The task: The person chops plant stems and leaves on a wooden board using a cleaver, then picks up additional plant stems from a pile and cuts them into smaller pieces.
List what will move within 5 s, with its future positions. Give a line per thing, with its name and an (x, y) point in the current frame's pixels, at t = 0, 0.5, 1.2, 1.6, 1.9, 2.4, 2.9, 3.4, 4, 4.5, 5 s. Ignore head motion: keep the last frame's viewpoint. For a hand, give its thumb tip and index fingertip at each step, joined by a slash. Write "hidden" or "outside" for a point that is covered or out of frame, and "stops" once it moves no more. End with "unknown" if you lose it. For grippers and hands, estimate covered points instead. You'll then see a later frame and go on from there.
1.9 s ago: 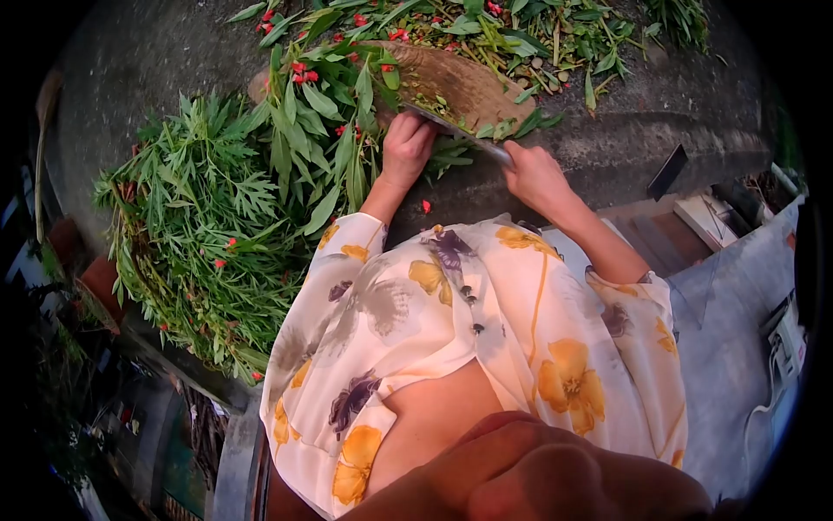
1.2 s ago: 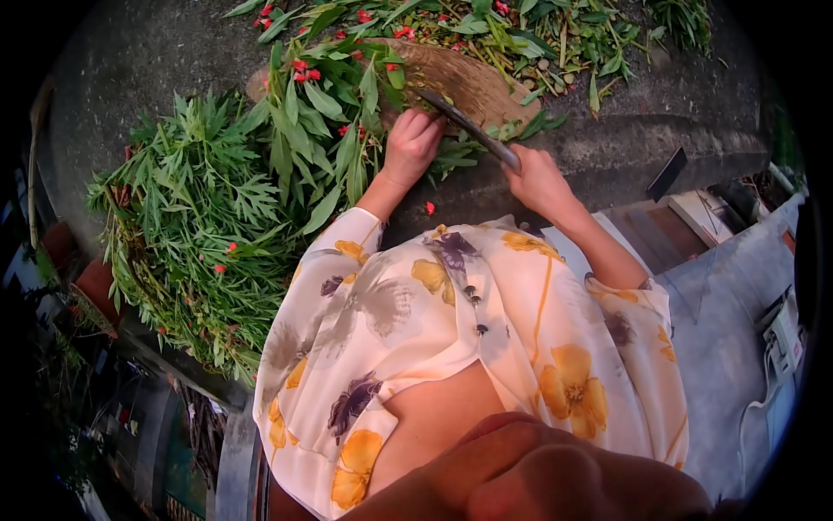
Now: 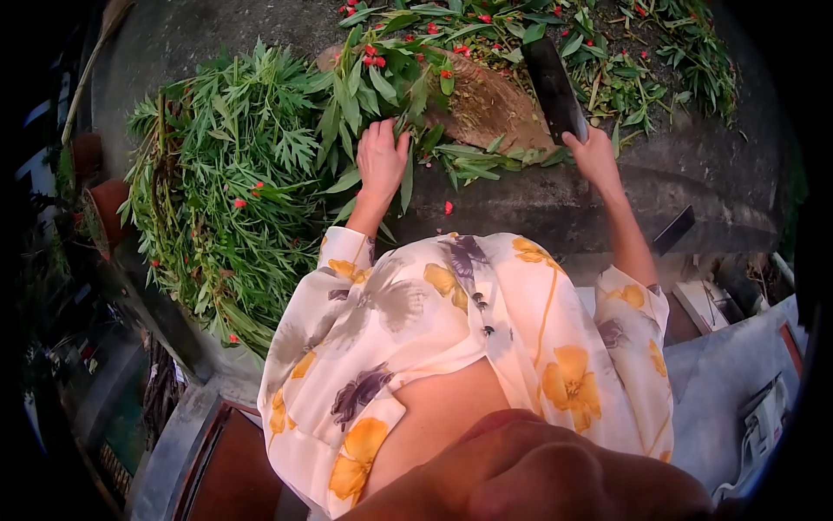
steel cleaver: (554, 91) (527, 120) (525, 123) (516, 129) (515, 134) (508, 132) (504, 127) (506, 129) (504, 126) (511, 137) (506, 134)
bunch of leafy sprigs with red flowers: (397, 120) (415, 103) (426, 110) (397, 137) (401, 153) (438, 132) (436, 146) (445, 139) (433, 149) stops
left hand: (403, 132)/(393, 119) (433, 111)/(420, 104) (431, 91)/(424, 84) (406, 147)/(395, 134) (414, 170)/(411, 151) (461, 132)/(444, 122) (474, 135)/(451, 103) (468, 115)/(465, 110) (347, 258)/(340, 260) (342, 52)/(332, 47) (355, 39)/(340, 36)
right hand: (564, 132)/(575, 141) (543, 160)/(549, 167) (542, 165)/(548, 169) (531, 172)/(537, 175) (529, 174)/(537, 178) (535, 164)/(542, 164) (527, 169)/(534, 167) (531, 172)/(536, 172) (527, 169)/(534, 166) (526, 180)/(534, 182) (522, 174)/(530, 176)

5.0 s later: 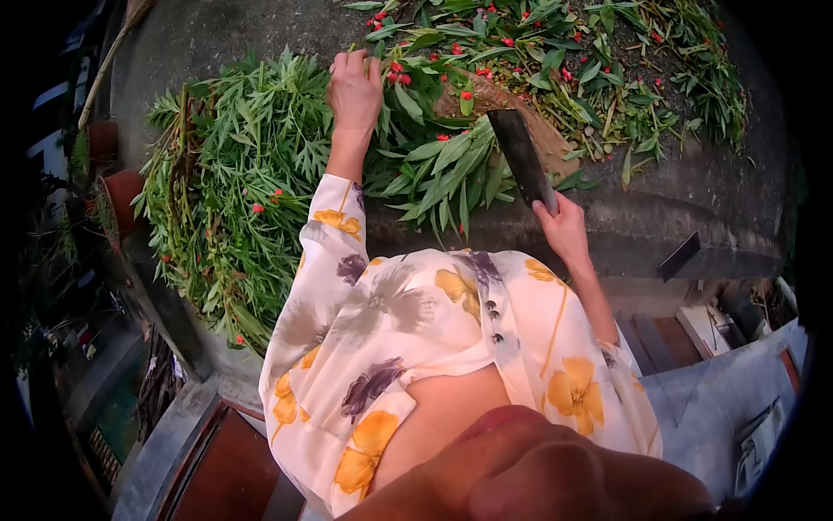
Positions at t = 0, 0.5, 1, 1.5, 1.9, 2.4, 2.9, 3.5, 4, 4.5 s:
steel cleaver: (522, 158) (527, 155) (526, 153) (539, 153) (529, 142) (501, 34) (562, 145) (513, 165) (503, 157) (502, 140)
bunch of leafy sprigs with red flowers: (449, 167) (449, 167) (449, 167) (455, 162) (451, 158) (451, 158) (467, 157) (471, 152) (465, 153) (453, 149)
left hand: (382, 55)/(367, 51) (362, 71)/(352, 72) (353, 59)/(354, 66) (483, 132)/(464, 105) (402, 75)/(382, 68) (372, 76)/(369, 66) (464, 118)/(462, 106) (473, 166)/(467, 125) (472, 161)/(466, 141) (469, 157)/(464, 140)
right hand: (536, 197)/(543, 200) (538, 197)/(544, 200) (537, 196)/(544, 198) (547, 196)/(553, 198) (545, 184)/(553, 189) (526, 70)/(532, 63) (568, 189)/(574, 194) (539, 196)/(546, 193) (540, 195)/(546, 185) (529, 170)/(533, 164)

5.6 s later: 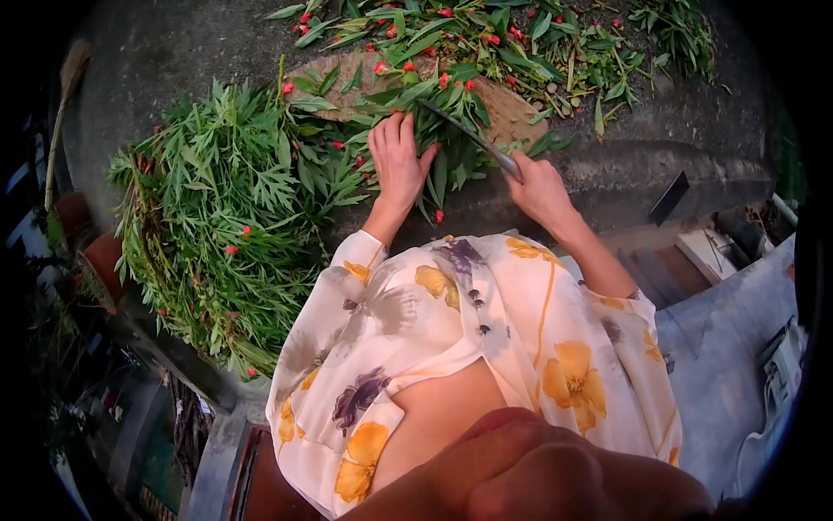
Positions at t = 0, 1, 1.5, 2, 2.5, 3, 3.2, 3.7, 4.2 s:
steel cleaver: (471, 135) (471, 133) (592, 8) (425, 39) (558, 47) (510, 90) (522, 89) (479, 133) (471, 131)
bunch of leafy sprigs with red flowers: (423, 125) (410, 96) outside outside outside outside outside hidden hidden
leafy stem with a single red flower: (288, 107) (288, 107) (288, 107) (283, 101) (286, 113) (396, 91) (391, 95) (418, 118) (416, 123)
left hand: (432, 142)/(410, 109) (333, 98)/(319, 84) (422, 10)/outside (313, 112)/(293, 93) (297, 118)/(284, 112) (409, 112)/(394, 86) (395, 115)/(384, 96) (420, 136)/(418, 123) (418, 137)/(419, 128)
right hand: (509, 171)/(513, 164) (505, 175)/(514, 173) (596, 37)/(601, 48) (466, 58)/(473, 57) (564, 94)/(569, 102) (530, 132)/(537, 132) (535, 137)/(542, 138) (511, 171)/(519, 167) (506, 169)/(511, 158)

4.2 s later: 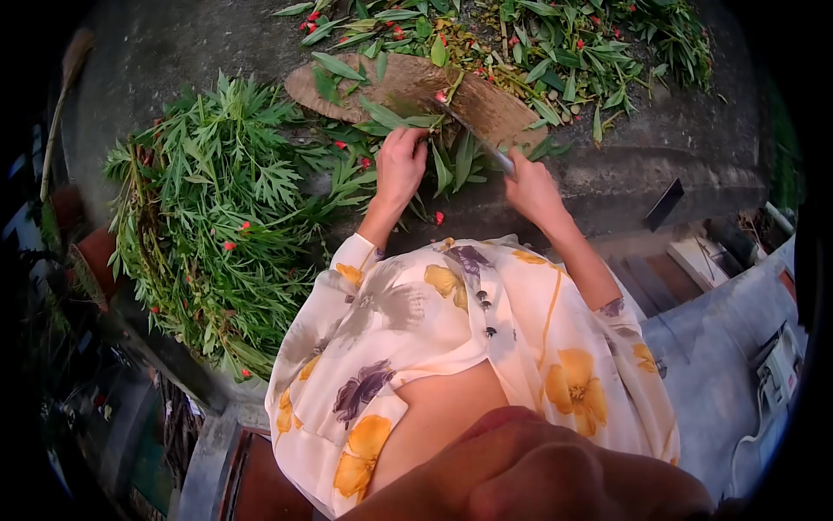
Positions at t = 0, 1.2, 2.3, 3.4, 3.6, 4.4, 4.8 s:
steel cleaver: (474, 134) (470, 99) (468, 112) (530, 145) (531, 142) (479, 126) (525, 53)
leafy stem with a single red flower: (419, 125) (395, 105) (372, 88) (400, 67) (400, 22) hidden hidden
left hand: (422, 139)/(423, 129) (398, 129)/(388, 118) (378, 108)/(358, 94) (410, 88)/(397, 53) (411, 22)/(406, 5) (433, 150)/(440, 140) (426, 135)/(430, 125)
right hand: (507, 172)/(513, 162) (499, 151)/(502, 146) (500, 156)/(508, 154) (542, 194)/(547, 194) (542, 192)/(546, 189) (515, 165)/(522, 162) (540, 99)/(545, 100)

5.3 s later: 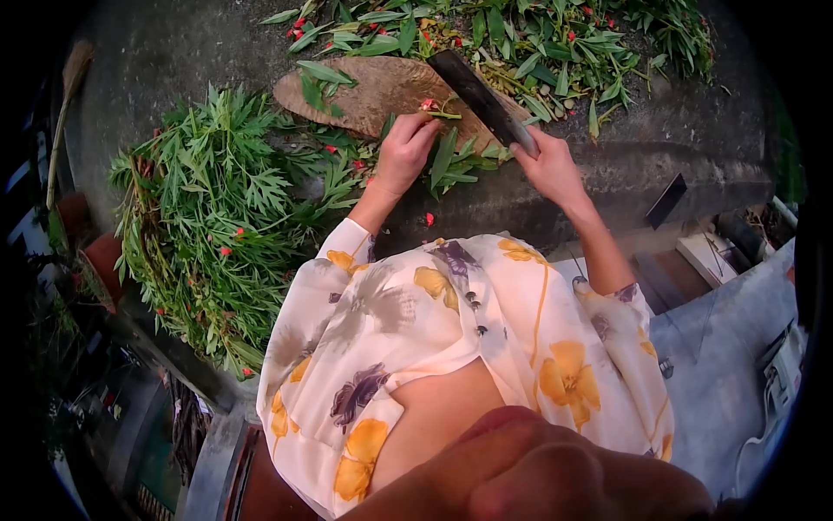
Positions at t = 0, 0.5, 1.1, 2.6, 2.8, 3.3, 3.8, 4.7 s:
steel cleaver: (479, 100) (456, 124) (453, 124) (485, 115) (515, 110) (522, 119) outside (677, 72)
handful of loose green leaves: (450, 164) (450, 164) (450, 164) (443, 164) (446, 152) (402, 2) hidden hidden
left hand: (432, 130)/(436, 119) (437, 127)/(438, 121) (434, 126)/(438, 119) (450, 181)/(402, 141) (441, 164)/(428, 136) (407, 29)/(373, 6) (399, 46)/(387, 27) (463, 82)/(458, 80)
right hand: (513, 143)/(521, 141) (517, 143)/(506, 127) (522, 143)/(513, 133) (515, 159)/(525, 159) (535, 160)/(546, 167) (539, 170)/(550, 179) (543, 10)/(549, 12) (653, 98)/(658, 110)

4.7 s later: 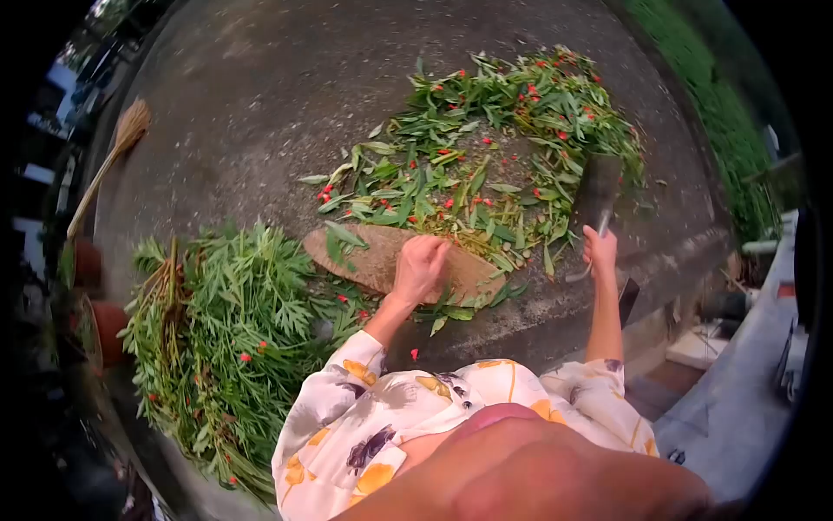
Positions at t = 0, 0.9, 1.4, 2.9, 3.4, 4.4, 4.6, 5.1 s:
steel cleaver: (599, 193) (347, 320) (346, 316) (361, 290) (406, 290) (384, 291) (372, 288) (371, 300)
branched reddish stalk with leaves: hidden (149, 352) (155, 326) (70, 399) (264, 361) (301, 383) stops
thick green leafy stalk: hidden (167, 368) (167, 368) (167, 368) (167, 368) (166, 367) (158, 373) (124, 396)
left hand: (444, 243)/(441, 242) (174, 342)/(139, 327) (163, 322)/(153, 320) (60, 361)/(57, 366) (308, 329)/(298, 323) (158, 352)/(157, 357) (148, 360)/(145, 358) (115, 390)/(113, 390)
right hand: (585, 223)/(590, 230) (377, 351)/(385, 345) (369, 349)/(377, 343) (386, 322)/(397, 322) (430, 329)/(442, 331) (408, 322)/(418, 320) (400, 322)/(409, 319) (401, 329)/(415, 330)

